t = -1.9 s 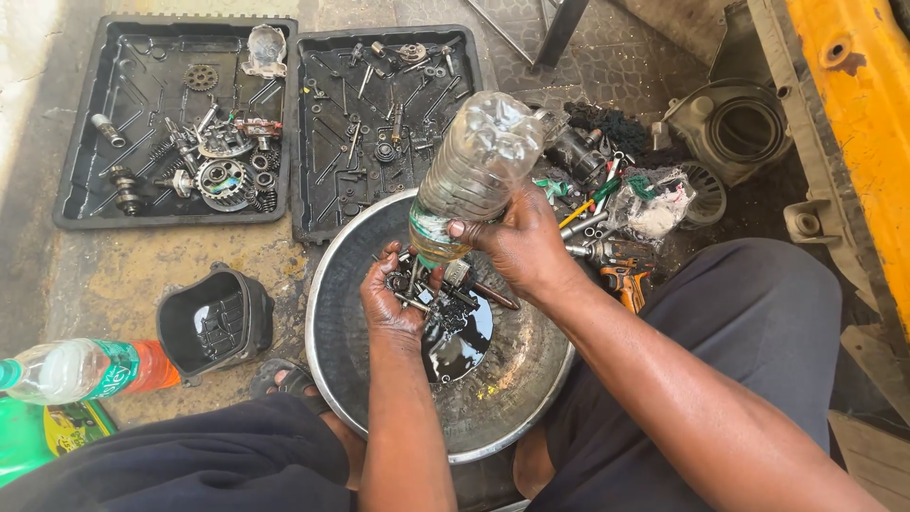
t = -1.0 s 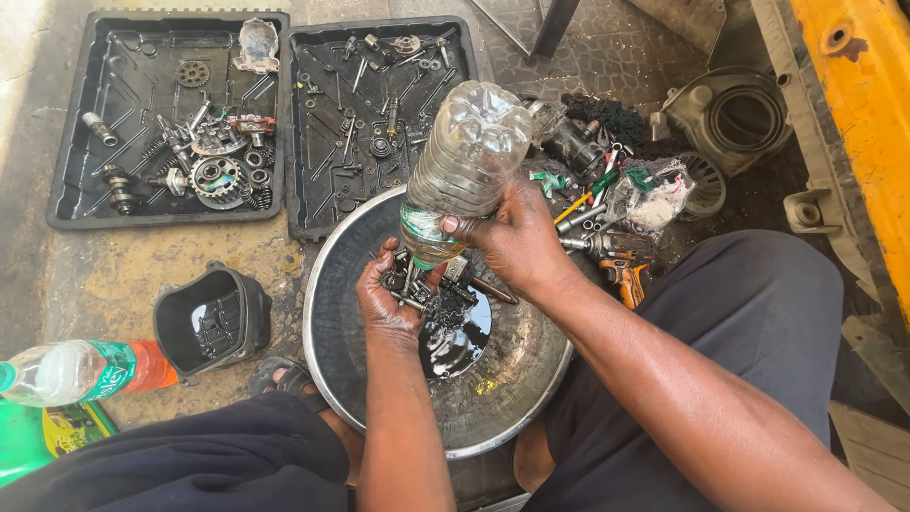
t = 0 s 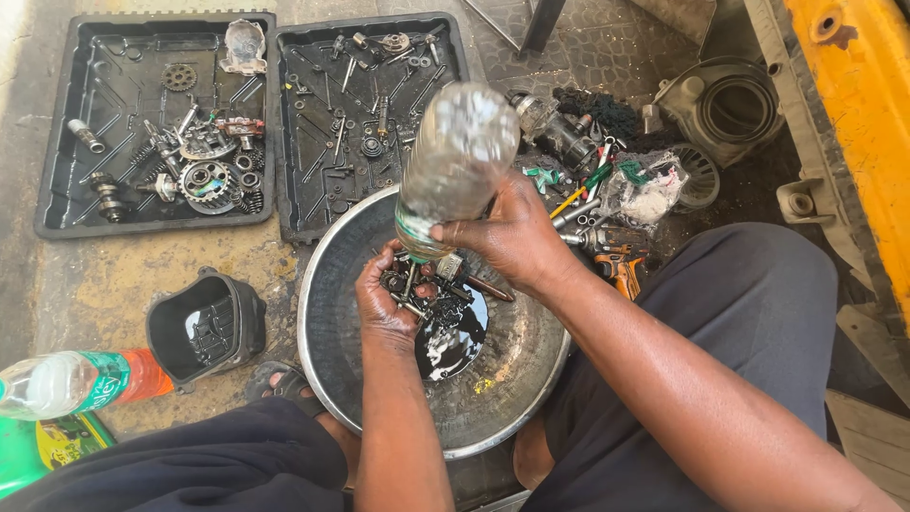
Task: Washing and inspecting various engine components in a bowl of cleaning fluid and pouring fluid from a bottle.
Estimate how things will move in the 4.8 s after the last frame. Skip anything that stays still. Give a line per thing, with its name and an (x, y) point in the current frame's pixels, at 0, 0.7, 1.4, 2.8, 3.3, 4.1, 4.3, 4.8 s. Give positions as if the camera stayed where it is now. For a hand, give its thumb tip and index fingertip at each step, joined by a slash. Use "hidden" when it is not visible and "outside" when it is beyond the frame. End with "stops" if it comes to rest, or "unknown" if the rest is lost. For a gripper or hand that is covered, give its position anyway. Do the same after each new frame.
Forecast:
clear plastic bottle with green cap: (452, 168) (445, 185) (448, 206) (474, 181) (469, 174) (480, 159) (482, 158) (473, 166)
handful of metal bolts: (408, 283) (409, 291) (408, 295) (437, 288) (457, 285) (462, 282) (462, 281) (453, 282)
left hand: (387, 251)/(400, 244) (386, 248)/(408, 244) (385, 282)/(391, 276) (415, 252)/(437, 248) (442, 249)/(455, 250) (459, 250)/(466, 260) (459, 249)/(466, 259) (427, 245)/(459, 255)
right hand: (434, 235)/(434, 178) (432, 239)/(431, 188) (441, 260)/(433, 215) (447, 238)/(454, 194) (448, 233)/(456, 187) (458, 218)/(464, 177) (461, 214)/(465, 176) (452, 222)/(457, 180)

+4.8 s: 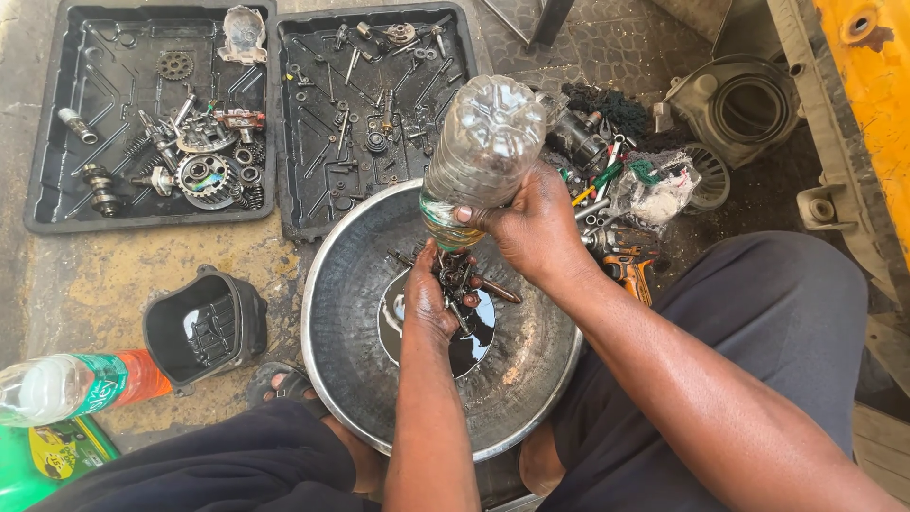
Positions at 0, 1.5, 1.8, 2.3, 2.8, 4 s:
clear plastic bottle with green cap: (481, 159) (465, 197) (483, 175) (468, 186) (526, 156) (430, 151)
handful of metal bolts: (454, 277) (420, 279) (426, 276) (433, 278) (420, 270) (441, 295)
left hand: (428, 239)/(459, 249) (391, 270)/(406, 248) (394, 263)/(414, 247) (403, 255)/(425, 247) (402, 255)/(413, 251) (413, 265)/(433, 273)
right hand: (458, 217)/(464, 173) (453, 254)/(451, 212) (458, 234)/(460, 192) (450, 236)/(452, 195) (511, 167)/(512, 158) (442, 167)/(424, 127)

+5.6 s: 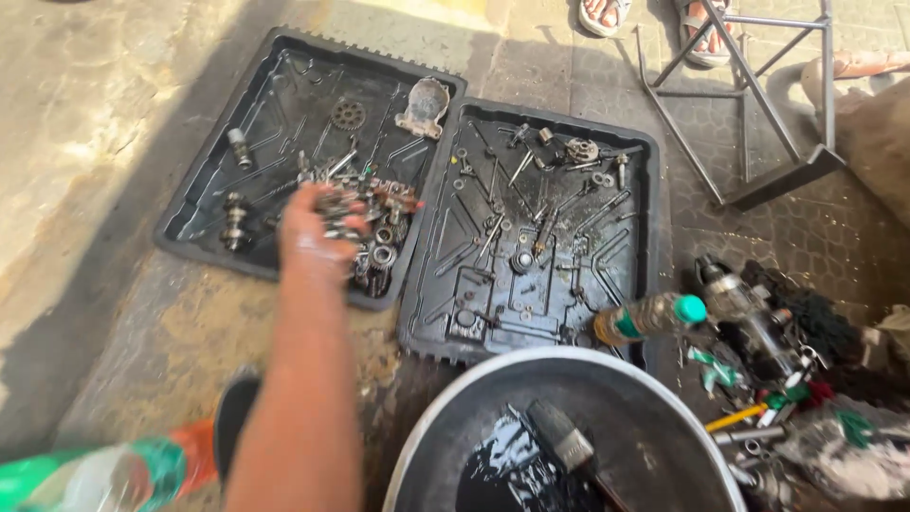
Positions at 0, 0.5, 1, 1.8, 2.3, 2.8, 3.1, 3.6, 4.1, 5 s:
handful of metal bolts: (338, 210) (282, 205) (299, 215) stops
paintbrush with brown handle: (573, 449) (573, 449) (573, 449) (573, 449) (573, 449) (615, 390) (588, 448) stops
dark rectangular metal part: hidden hidden hidden hidden hidden hidden (518, 409) (538, 424) stops
long thin metal rod: hidden hidden hidden (556, 427) (556, 427) (556, 427) (556, 427) (556, 427) (564, 420) (577, 409)
left hand: (321, 184)/(330, 192) (211, 189)/(246, 183) (185, 178)/(226, 191) (518, 406)/(518, 415) (518, 455)/(510, 445) (532, 428)/(527, 417) (508, 400)/(507, 409) (524, 415)/(512, 401) (506, 398)/(513, 409) (507, 399)/(550, 401)

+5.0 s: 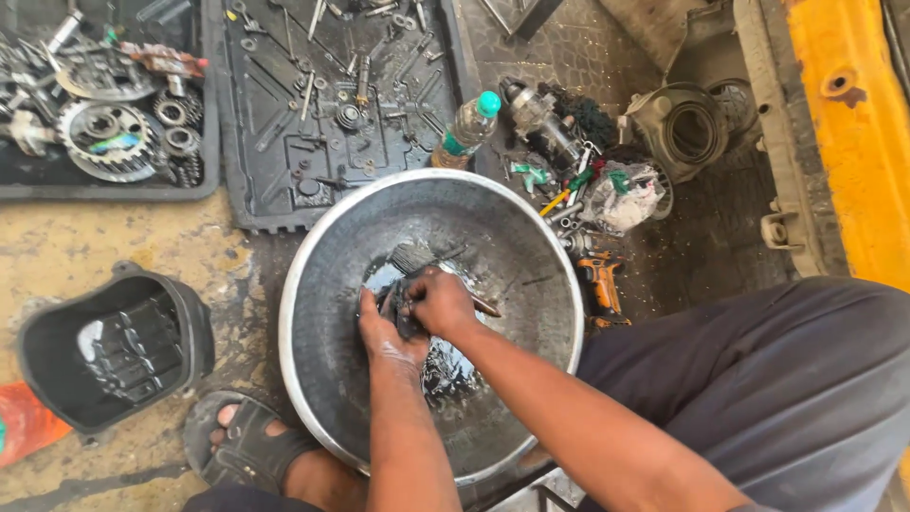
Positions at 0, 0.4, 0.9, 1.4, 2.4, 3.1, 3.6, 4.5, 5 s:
dark rectangular metal part: (395, 306) (403, 314) (405, 311) (403, 314) (412, 324) (426, 329) (387, 334) (395, 314) (386, 312)
black scouring pad: (412, 299) (417, 304) (421, 314) (420, 321) (425, 320) (441, 296) (449, 311) (423, 308) (398, 358)
left hand: (361, 289)/(403, 277) (354, 293)/(401, 284) (344, 301)/(402, 299) (334, 298)/(407, 294) (357, 292)/(415, 299) (382, 266)/(434, 312) (391, 289)/(389, 294) (388, 295)/(390, 286) (379, 291)/(378, 292)
right hand: (411, 310)/(410, 297) (417, 313)/(418, 304) (431, 329)/(427, 321) (428, 334)/(423, 327) (427, 325)/(427, 318) (437, 313)/(429, 299) (449, 323)/(453, 305) (419, 301)/(418, 294) (396, 375)/(379, 351)

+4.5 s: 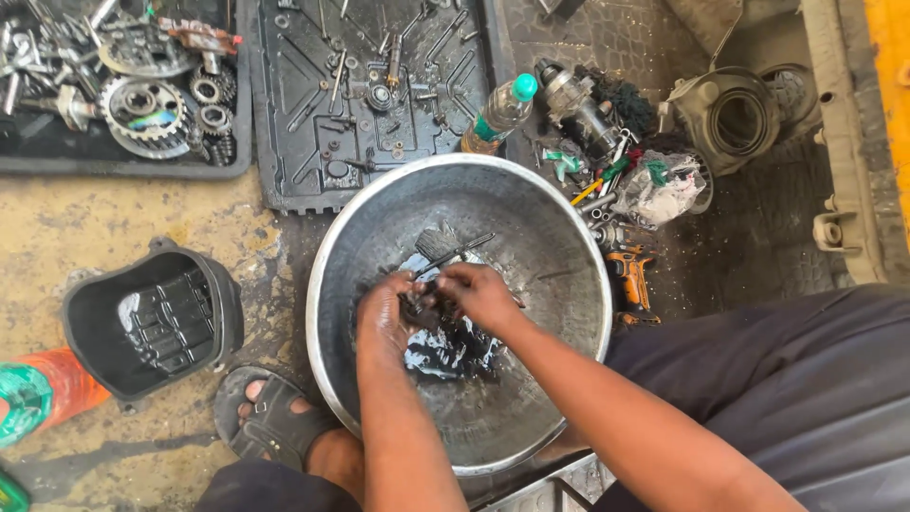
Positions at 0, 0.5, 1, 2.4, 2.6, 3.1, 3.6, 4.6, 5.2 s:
dark rectangular metal part: (414, 303) (405, 301) (397, 298) (377, 278) (384, 280) (376, 283) (375, 283) (393, 279) (379, 277)
black scouring pad: (442, 299) (415, 348) (416, 352) (415, 361) (440, 324) (432, 292) (412, 333) (434, 299) (518, 296)
left hand: (408, 284)/(410, 274) (399, 279)/(398, 280) (384, 275)/(380, 270) (346, 257)/(362, 256) (355, 260)/(369, 257) (344, 266)/(363, 258) (341, 267)/(359, 260) (357, 264)/(373, 255) (349, 267)/(365, 256)
right hand: (439, 291)/(438, 284) (412, 365)/(396, 339) (422, 371)/(413, 356) (425, 376)/(415, 370) (440, 322)/(432, 314) (442, 323)/(427, 284) (412, 352)/(404, 326) (432, 312)/(432, 284) (527, 312)/(518, 306)

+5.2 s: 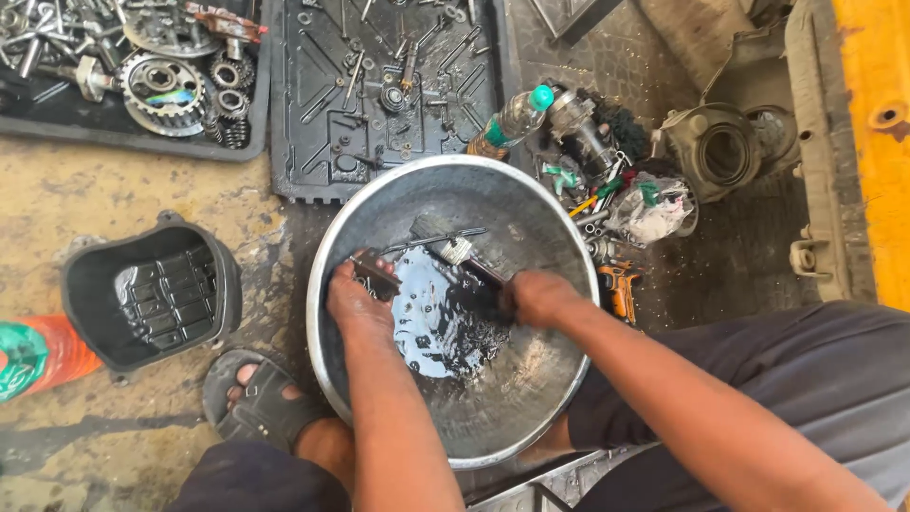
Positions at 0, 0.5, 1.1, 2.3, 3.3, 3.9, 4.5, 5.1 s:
right hand: (515, 318)/(507, 311) (440, 375)/(436, 321) (463, 389)/(460, 388) (459, 370)/(446, 360) (465, 388)/(444, 345) (439, 337)/(432, 317) (432, 424)/(422, 409) (459, 318)/(436, 279)

